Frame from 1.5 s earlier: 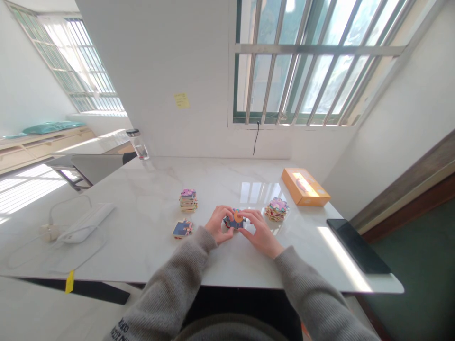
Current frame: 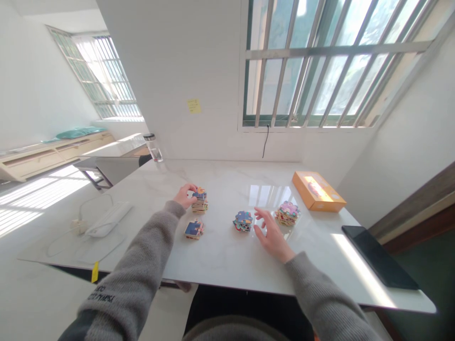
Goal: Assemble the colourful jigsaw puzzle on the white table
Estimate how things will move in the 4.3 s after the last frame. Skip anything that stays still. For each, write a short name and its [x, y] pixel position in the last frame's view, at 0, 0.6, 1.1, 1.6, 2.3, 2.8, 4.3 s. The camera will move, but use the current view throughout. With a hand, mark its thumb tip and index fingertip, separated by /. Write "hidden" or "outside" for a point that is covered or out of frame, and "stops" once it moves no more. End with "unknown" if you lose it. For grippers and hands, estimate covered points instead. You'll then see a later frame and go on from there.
dark blue dotted puzzle piece: [243, 217] [243, 217] [245, 218] [246, 217] [246, 217] [247, 220] [290, 207]
left hand: [194, 199]/[196, 193] [236, 221]/[241, 216] [242, 227]/[244, 221] [243, 223]/[243, 212] [240, 219]/[239, 216] [241, 222]/[237, 222] [238, 223]/[241, 220]
right hand: [257, 226]/[254, 210] [257, 225]/[250, 217] [251, 226]/[247, 222] [253, 226]/[252, 217] [253, 228]/[252, 216] [253, 232]/[250, 218] [255, 229]/[249, 222]

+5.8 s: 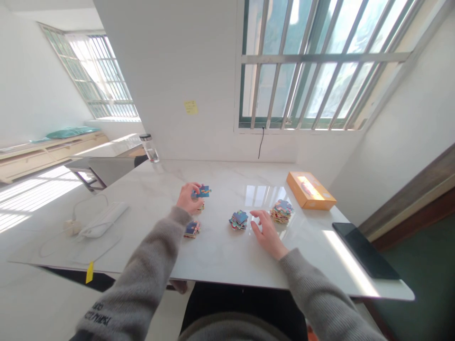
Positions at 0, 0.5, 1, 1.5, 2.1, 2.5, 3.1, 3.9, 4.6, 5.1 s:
navy and teal puzzle piece: [240, 217] [240, 217] [240, 217] [240, 217] [244, 220] [243, 223] [192, 226] stops
blue and pink puzzle piece: hidden hidden hidden hidden hidden hidden [239, 218] [239, 218] [243, 217] [267, 208]
left hand: [199, 199]/[198, 195] [190, 198]/[190, 193] [197, 195]/[199, 192] [241, 222]/[240, 216] [240, 226]/[237, 222] [237, 231]/[240, 222] [188, 230]/[189, 218] [220, 229]/[223, 223] [236, 225]/[237, 221] [234, 225]/[237, 215]
right hand: [253, 222]/[250, 214] [255, 223]/[249, 217] [253, 225]/[247, 218] [253, 226]/[245, 219] [249, 226]/[246, 213] [248, 229]/[246, 214] [252, 226]/[249, 211] [253, 227]/[245, 216] [250, 227]/[247, 213] [269, 215]/[269, 206]

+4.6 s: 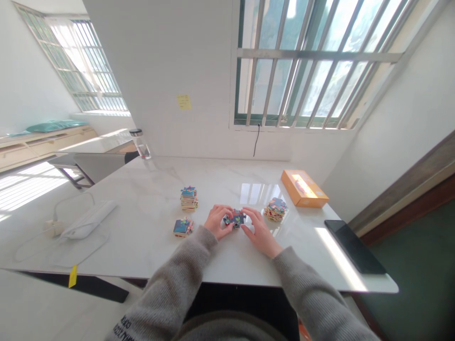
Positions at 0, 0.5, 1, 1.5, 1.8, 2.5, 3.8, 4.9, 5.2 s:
blue and pink puzzle piece: [237, 216] [261, 206] [275, 203] stops
slate blue puzzle piece: hidden [235, 216] [235, 216] [234, 215] [235, 216] [237, 220] [189, 190] stops
left hand: [230, 223]/[231, 220] [228, 223]/[231, 214] [228, 221]/[230, 215] [233, 223]/[231, 216] [231, 222]/[231, 217] [229, 229]/[232, 220] [183, 195]/[183, 189] [232, 223]/[233, 218] [234, 227]/[234, 220]
right hand: [244, 225]/[241, 212] [264, 213]/[263, 204] [278, 206]/[278, 201] [245, 227]/[238, 216] [246, 225]/[240, 215] [244, 227]/[243, 213] [250, 222]/[247, 210] [247, 225]/[243, 214] [244, 227]/[241, 215]

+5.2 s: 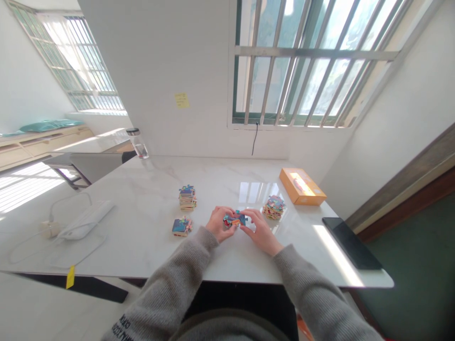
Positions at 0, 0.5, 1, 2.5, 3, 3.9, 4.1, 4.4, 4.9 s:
blue and coral puzzle piece: [239, 218] [238, 219] [239, 217] [276, 202] stops
purple puzzle piece with red patch: hidden hidden hidden [233, 217] [230, 219] [238, 216] [240, 225] [239, 229] [226, 219]
left hand: [233, 225]/[232, 218] [233, 220]/[234, 218] [235, 219]/[233, 218] [228, 220]/[230, 216] [227, 226]/[229, 217] [235, 227]/[233, 217] [231, 231]/[237, 219] [232, 234]/[238, 227] [219, 226]/[222, 220]
right hand: [242, 225]/[240, 213] [244, 224]/[241, 215] [247, 222]/[243, 222] [277, 203]/[277, 198] [277, 204]/[278, 198] [246, 215]/[245, 207] [247, 216]/[245, 206] [246, 218]/[242, 206] [248, 218]/[246, 206]

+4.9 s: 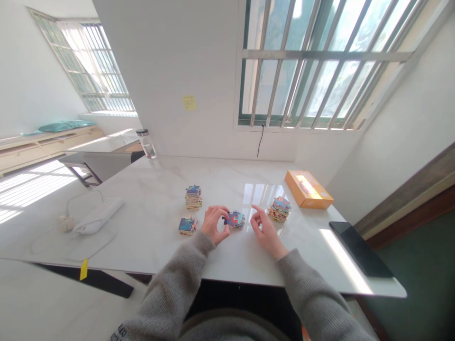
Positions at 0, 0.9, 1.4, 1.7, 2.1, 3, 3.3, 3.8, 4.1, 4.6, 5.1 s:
purple puzzle piece with red patch: [232, 220] [192, 190] stops
turquoise patterned puzzle piece: hidden [236, 217] [236, 217] [236, 217] [236, 217] [236, 218] [243, 222] [247, 221] [245, 222] [189, 221] [188, 223]
left hand: [224, 226]/[228, 221] [186, 196]/[186, 189] [188, 194]/[189, 188] [196, 194]/[199, 189] [236, 224]/[236, 215] [235, 224]/[234, 214] [236, 230]/[239, 220] [238, 228]/[242, 222] [237, 232]/[242, 224] [183, 229]/[185, 222] [179, 231]/[183, 223]
right hand: [253, 220]/[251, 207] [251, 223]/[247, 210] [251, 223]/[247, 210] [250, 224]/[246, 212] [250, 225]/[244, 216] [250, 224]/[245, 213] [251, 221]/[248, 211] [250, 221]/[248, 210] [250, 221]/[248, 210] [249, 224]/[246, 213] [250, 225]/[245, 214]

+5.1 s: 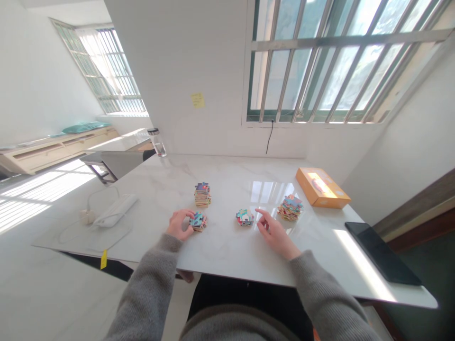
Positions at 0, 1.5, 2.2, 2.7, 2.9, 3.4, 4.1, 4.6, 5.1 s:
green and cream puzzle piece: [245, 215] [253, 224] [254, 219] [249, 215] [229, 198] [202, 186] stops
left hand: [189, 226]/[193, 220] [248, 231]/[247, 227] [248, 230]/[252, 220] [240, 223]/[245, 218] [223, 206]/[226, 200] [197, 191]/[199, 184] [210, 192]/[213, 186] [246, 224]/[247, 215] [246, 224]/[247, 216]

